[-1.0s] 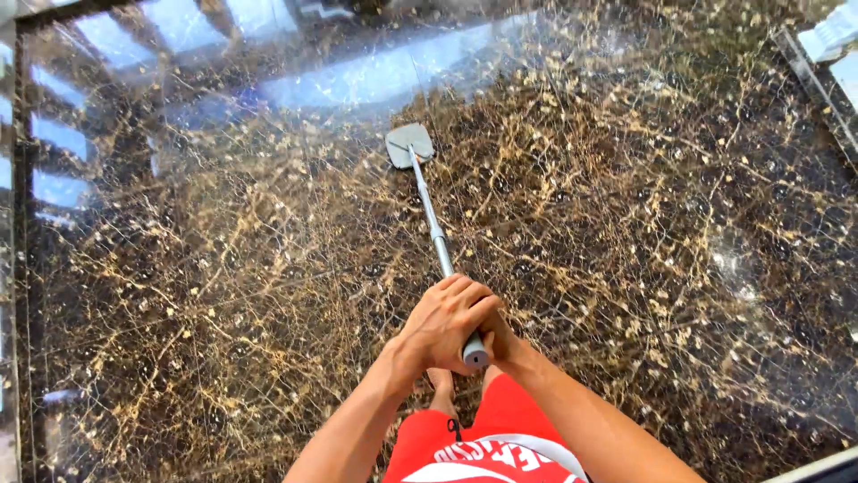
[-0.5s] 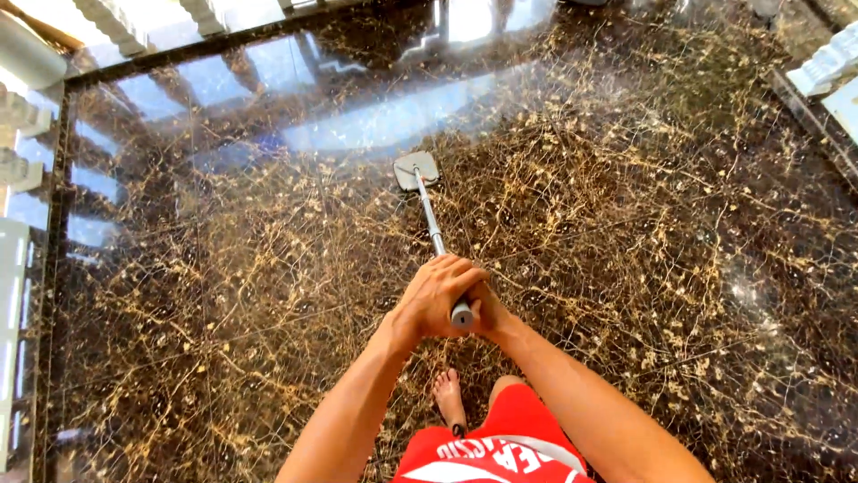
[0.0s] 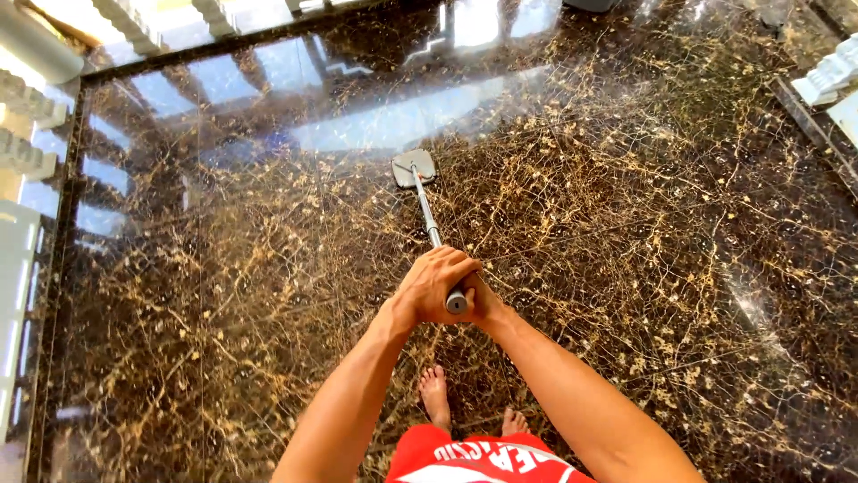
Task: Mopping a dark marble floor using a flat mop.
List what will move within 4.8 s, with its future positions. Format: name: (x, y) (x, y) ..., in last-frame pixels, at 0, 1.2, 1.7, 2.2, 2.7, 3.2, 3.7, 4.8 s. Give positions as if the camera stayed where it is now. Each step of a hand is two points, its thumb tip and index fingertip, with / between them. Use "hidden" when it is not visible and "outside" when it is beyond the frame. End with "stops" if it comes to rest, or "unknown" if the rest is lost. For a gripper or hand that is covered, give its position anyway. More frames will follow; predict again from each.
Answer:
grey flat mop with metal handle: (432, 228) (436, 314) (432, 231) (429, 237) (416, 408) (402, 418) (399, 294) (390, 224)
left hand: (468, 300)/(479, 272) (488, 430)/(499, 389) (472, 306)/(480, 279) (468, 310)/(474, 284) outside outside (442, 396)/(452, 362) (434, 305)/(440, 272)
right hand: (446, 303)/(444, 281) (459, 400)/(459, 373) (448, 300)/(443, 285) (457, 305)/(453, 291) (458, 465)/(464, 453) (458, 455)/(470, 443) (419, 382)/(416, 363) (422, 308)/(418, 285)

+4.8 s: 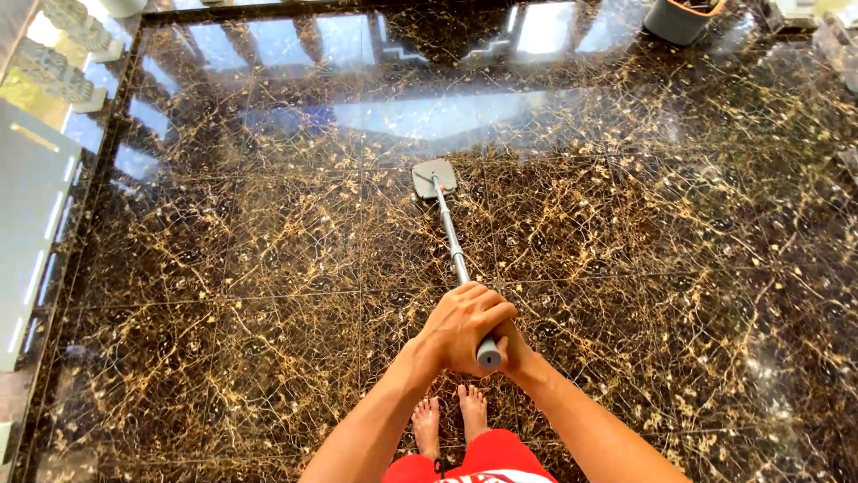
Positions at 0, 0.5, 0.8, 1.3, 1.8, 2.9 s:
grey flat mop with metal handle: (456, 251) (444, 235) (441, 247) (392, 401) (388, 468) (452, 225)
left hand: (496, 350)/(508, 316) (483, 317)/(496, 292) (475, 328)/(486, 304) outside outside (481, 313)/(494, 283)
right hand: (469, 341)/(469, 315) (460, 315)/(459, 300) (456, 329)/(457, 310) (401, 476)/(402, 439) outside (459, 316)/(453, 292)

